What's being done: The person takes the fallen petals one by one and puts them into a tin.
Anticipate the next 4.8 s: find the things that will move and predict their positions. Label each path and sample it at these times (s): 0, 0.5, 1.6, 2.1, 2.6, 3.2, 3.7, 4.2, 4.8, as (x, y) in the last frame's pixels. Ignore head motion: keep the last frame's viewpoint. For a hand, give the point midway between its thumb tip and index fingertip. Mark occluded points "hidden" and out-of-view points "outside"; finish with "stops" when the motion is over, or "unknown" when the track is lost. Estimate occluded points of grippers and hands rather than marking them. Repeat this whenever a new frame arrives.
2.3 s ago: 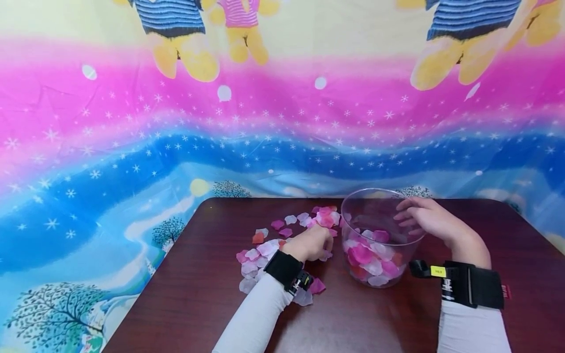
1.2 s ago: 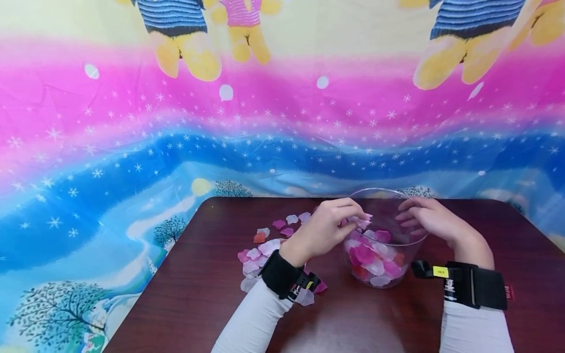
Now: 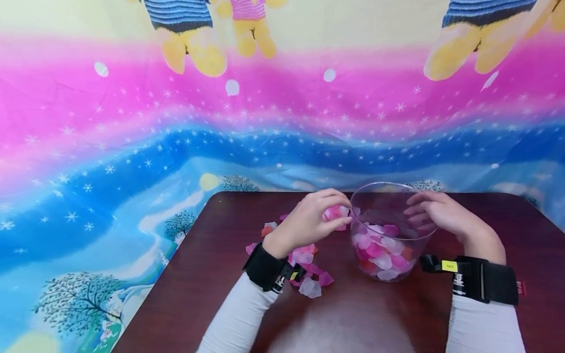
bunch of magenta and white petals: (311, 280) (310, 279) (341, 194) (391, 189) (405, 199) hidden hidden hidden hidden
left hand: (350, 217) (316, 274) (337, 196) (384, 192) (387, 190) (344, 195) (293, 221) (279, 238) (290, 221)

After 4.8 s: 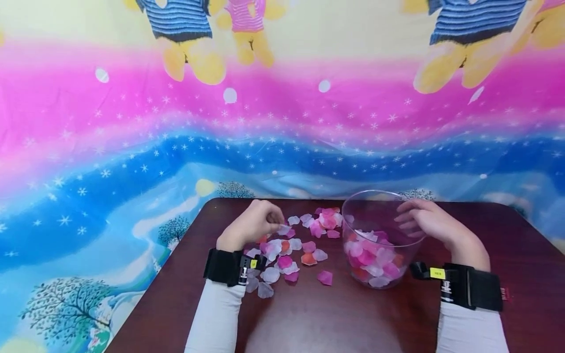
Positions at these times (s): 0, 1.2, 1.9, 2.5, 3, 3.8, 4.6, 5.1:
translucent white petal: (320, 255) (320, 255) (320, 255) (317, 254) (319, 225) (339, 208) (364, 218) hidden
left hand: (285, 227) (332, 207) (320, 241) (322, 254) (323, 225) (343, 208) (369, 225) (319, 204)

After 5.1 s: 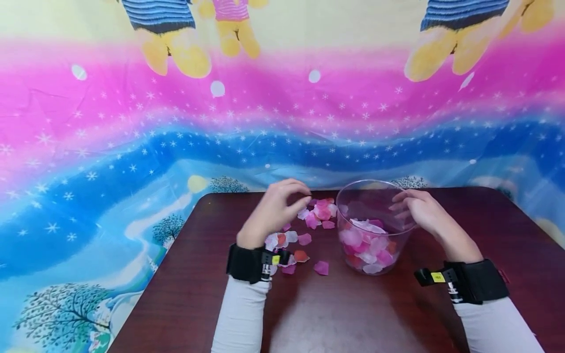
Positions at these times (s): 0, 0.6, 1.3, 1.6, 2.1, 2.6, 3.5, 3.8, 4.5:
orange and white petal bunch: (281, 239) (281, 239) (281, 239) (281, 239) (285, 242) (286, 245) (284, 225) (292, 206) (344, 197)
left hand: (312, 199) (272, 231) (272, 241) (273, 242) (275, 244) (279, 243) (281, 227) (289, 210) (339, 199)

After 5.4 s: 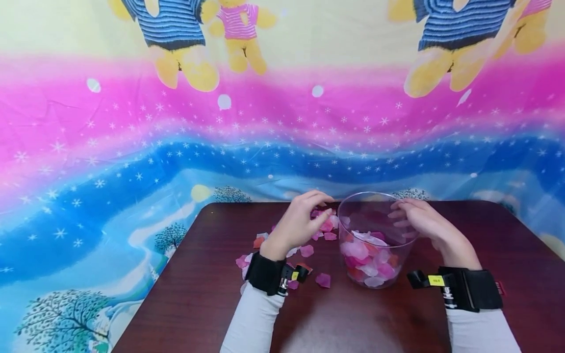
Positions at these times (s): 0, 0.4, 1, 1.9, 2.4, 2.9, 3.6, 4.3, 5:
white petal: (293, 247) (293, 247) (293, 247) (292, 243) (297, 219) (340, 206) (363, 231) hidden hidden
left hand: (334, 208) (301, 216) (295, 246) (290, 241) (301, 215) (338, 208) (361, 224) (330, 217) (311, 254)

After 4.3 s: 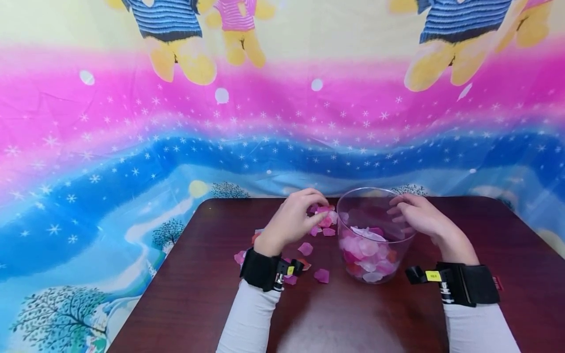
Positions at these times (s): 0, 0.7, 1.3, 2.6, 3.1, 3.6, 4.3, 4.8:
pink petal: (305, 249) (306, 249) (310, 225) hidden hidden hidden hidden hidden
orange petal with pale edge: (304, 264) (304, 264) (304, 264) (304, 264) (304, 264) (304, 264) (304, 262) (304, 243)
left hand: (329, 213) (310, 250) (305, 232) (353, 217) (335, 219) (305, 272) (303, 266) (303, 247)

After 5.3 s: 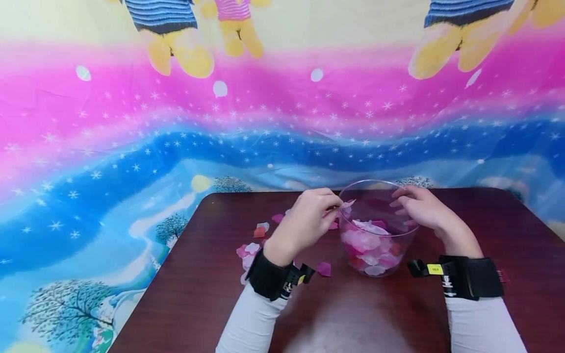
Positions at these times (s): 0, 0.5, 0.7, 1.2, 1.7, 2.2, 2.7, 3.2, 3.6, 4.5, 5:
orange petal with pale edge: (347, 204) (353, 217) hidden hidden hidden hidden hidden hidden hidden hidden hidden
red-orange and white petal pair: (260, 230) (260, 230) (260, 230) (260, 230) (260, 230) (263, 229) (269, 237) (269, 229) (292, 194) hidden hidden
left hand: (342, 211) (351, 213) (346, 209) (288, 198) (266, 220) (265, 234) (266, 239) (267, 224) (288, 190) (342, 197) (288, 190)

